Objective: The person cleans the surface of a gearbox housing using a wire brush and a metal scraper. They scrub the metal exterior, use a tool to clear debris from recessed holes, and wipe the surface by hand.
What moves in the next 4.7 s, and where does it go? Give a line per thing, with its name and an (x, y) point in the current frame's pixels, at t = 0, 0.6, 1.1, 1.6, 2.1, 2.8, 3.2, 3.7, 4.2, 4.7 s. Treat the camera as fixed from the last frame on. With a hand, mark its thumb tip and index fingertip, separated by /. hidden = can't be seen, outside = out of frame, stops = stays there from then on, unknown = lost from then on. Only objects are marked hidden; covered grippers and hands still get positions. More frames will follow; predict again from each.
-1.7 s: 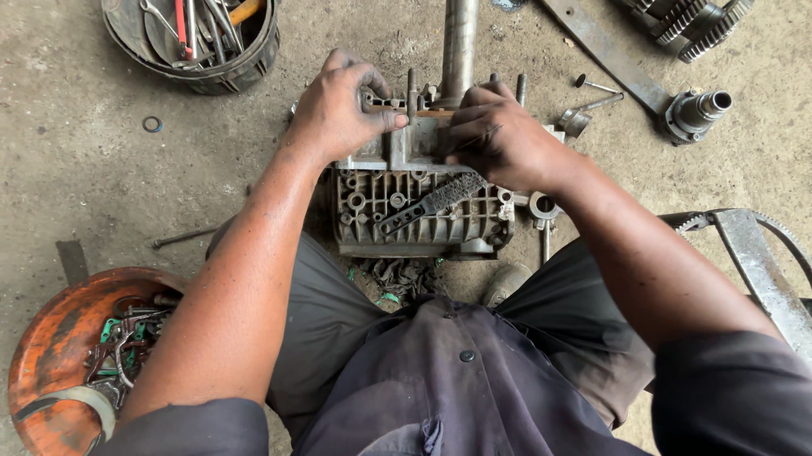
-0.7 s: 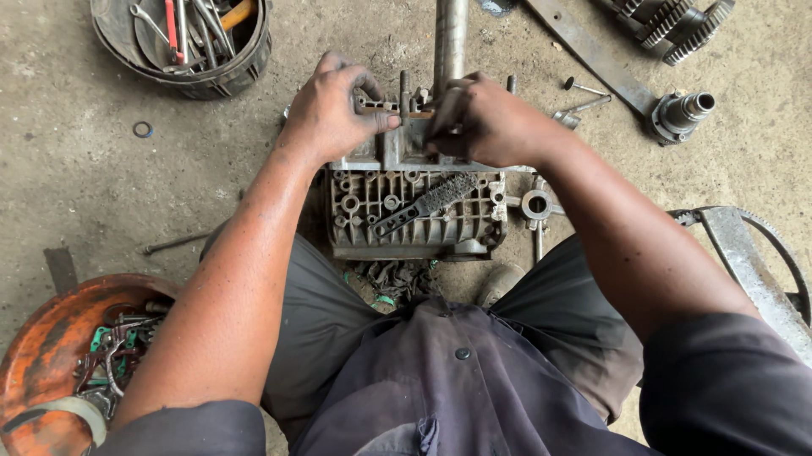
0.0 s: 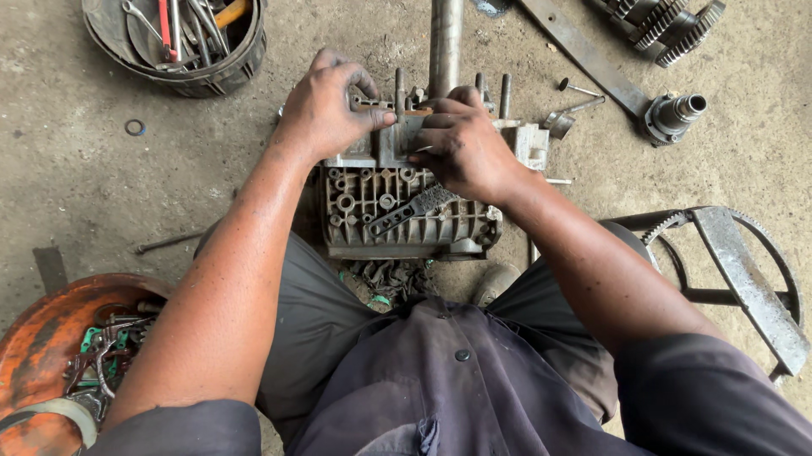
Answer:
thin dark metal scraper: (425, 149) (438, 151) (449, 152) (448, 122) (451, 116) (427, 110) (436, 95) (431, 100) (430, 104) (535, 124)
right hand: (414, 161)/(418, 152) (435, 139)/(441, 140) (428, 138)/(442, 151) (429, 134)/(438, 142) (423, 136)/(433, 140) (417, 134)/(434, 143) (426, 134)/(433, 144) (411, 135)/(418, 146) (414, 135)/(422, 149) (492, 125)/(477, 135)

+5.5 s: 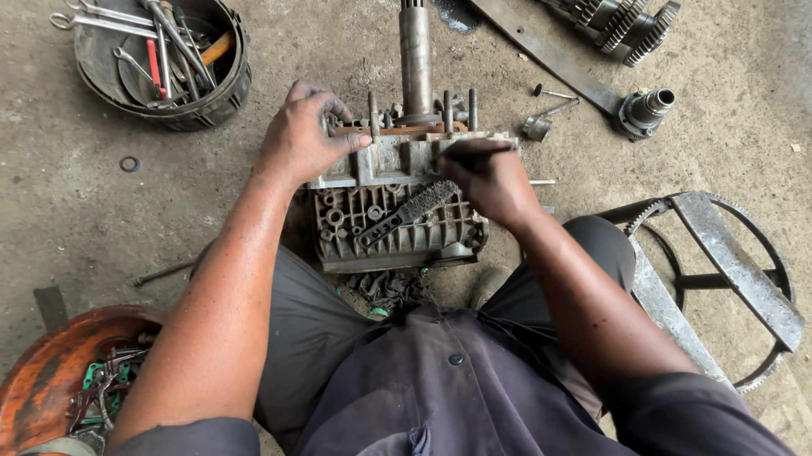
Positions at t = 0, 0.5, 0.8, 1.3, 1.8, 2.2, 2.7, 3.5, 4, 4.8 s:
thin dark metal scraper: (480, 151) (449, 201) (454, 216) (438, 189) (406, 205) (442, 182) (445, 189) (433, 189) (434, 189) (431, 195)
right hand: (434, 166)/(429, 161) (433, 173)/(429, 162) (430, 182)/(431, 164) (423, 158)/(421, 148) (415, 188)/(425, 155) (423, 160)/(428, 158) (426, 179)/(433, 179) (420, 154)/(423, 133) (421, 164)/(421, 143) (424, 164)/(423, 154)

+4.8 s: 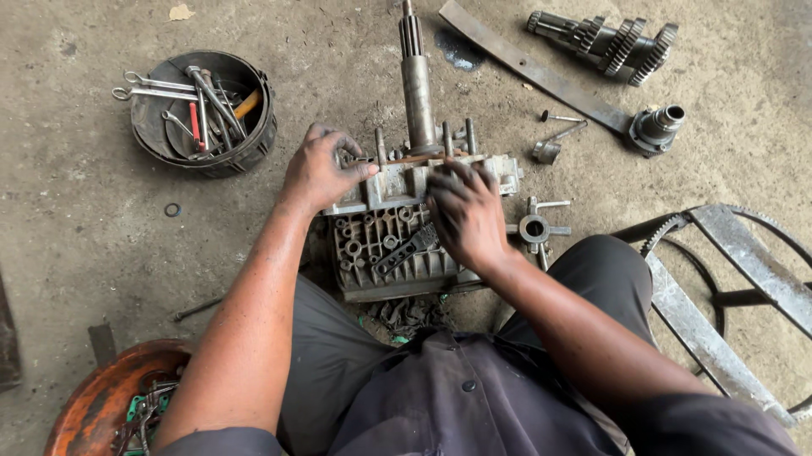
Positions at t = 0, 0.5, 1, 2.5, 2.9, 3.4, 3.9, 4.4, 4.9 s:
thin dark metal scraper: (441, 222) (453, 234) (453, 228) hidden hidden (463, 165) (459, 169) (449, 197) (442, 204)
left hand: (377, 172)/(356, 154) (386, 150)/(347, 134) (402, 147)/(387, 135) stops
right hand: (432, 193)/(431, 184) (437, 208)/(433, 189) (439, 206)/(435, 190) (423, 184)/(447, 204) (410, 190)/(422, 213) (436, 180)/(451, 196) (437, 180)/(452, 198) (443, 200)/(454, 202) (434, 192)/(443, 197)

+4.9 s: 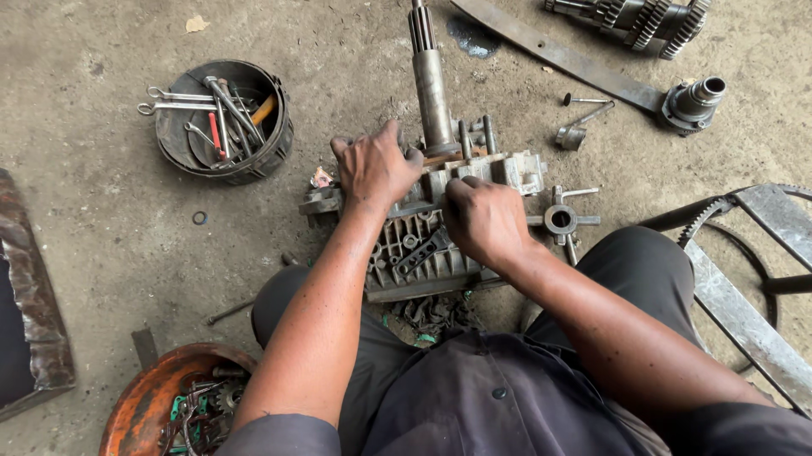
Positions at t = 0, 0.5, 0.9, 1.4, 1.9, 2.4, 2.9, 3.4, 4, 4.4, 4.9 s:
thin dark metal scraper: (459, 210) (475, 193) (463, 185) (464, 196) (458, 202) (466, 203) (464, 193) (469, 184) (477, 182) (475, 179) (463, 177)
right hand: (450, 198)/(460, 203) (446, 196)/(455, 204) (454, 177)/(461, 173) (449, 191)/(457, 201) (444, 195)/(459, 201) (445, 198)/(459, 204) (450, 186)/(458, 189) (452, 186)/(460, 187) (454, 188)/(458, 197) (448, 191)/(449, 207) (446, 188)/(453, 207)

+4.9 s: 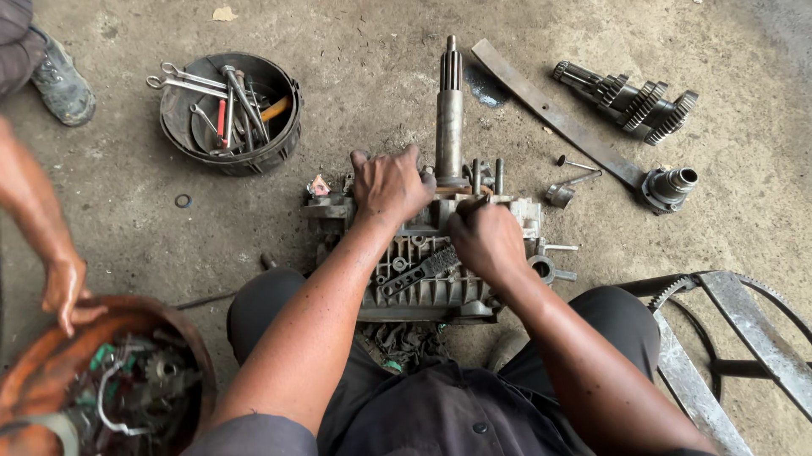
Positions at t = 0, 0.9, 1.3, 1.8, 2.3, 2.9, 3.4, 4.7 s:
thin dark metal scraper: (475, 206) (486, 232) (474, 238) (480, 211) (478, 222) (476, 221) (478, 219) hidden
left hand: (426, 176)/(413, 170) (428, 178)/(414, 168) (429, 178)/(413, 171) (430, 178)/(415, 172) (430, 177)/(414, 172) (431, 177)/(415, 166) (429, 177)/(415, 169) (442, 201)/(415, 171)
right hand: (457, 214)/(461, 234) (456, 223)/(466, 233) (455, 225)/(466, 236) (470, 209)/(473, 219) (463, 218)/(469, 228) (458, 221)/(466, 222) (460, 215)/(468, 223) (456, 254)/(464, 246)

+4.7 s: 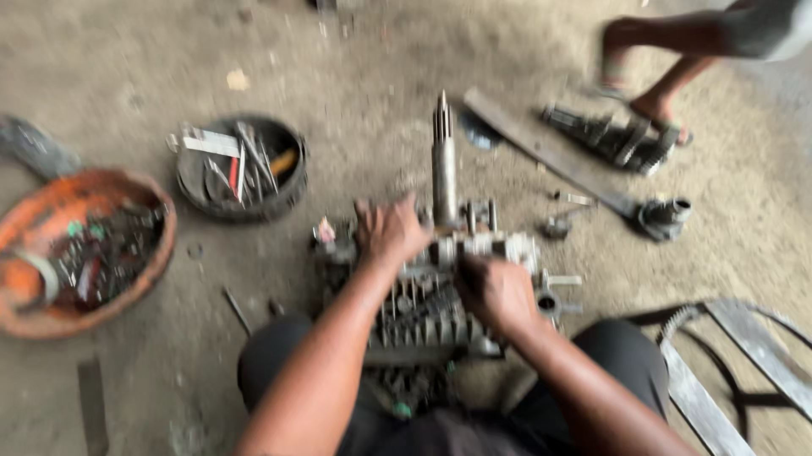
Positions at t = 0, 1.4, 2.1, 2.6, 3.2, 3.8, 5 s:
thin dark metal scraper: hidden (473, 250) (484, 255) (476, 258) (465, 240) (504, 239) (473, 259)
left hand: (441, 227)/(413, 199) (427, 210)/(410, 199) (426, 215)/(410, 207) (427, 207)/(411, 196) (423, 208)/(411, 197) (445, 205)/(411, 187) (428, 201)/(412, 195)
right hand: (456, 278)/(464, 269) (453, 247)/(466, 252) (463, 248)/(469, 249) (454, 249)/(467, 258) (452, 234)/(464, 242) (467, 227)/(476, 229) (456, 248)/(466, 260)

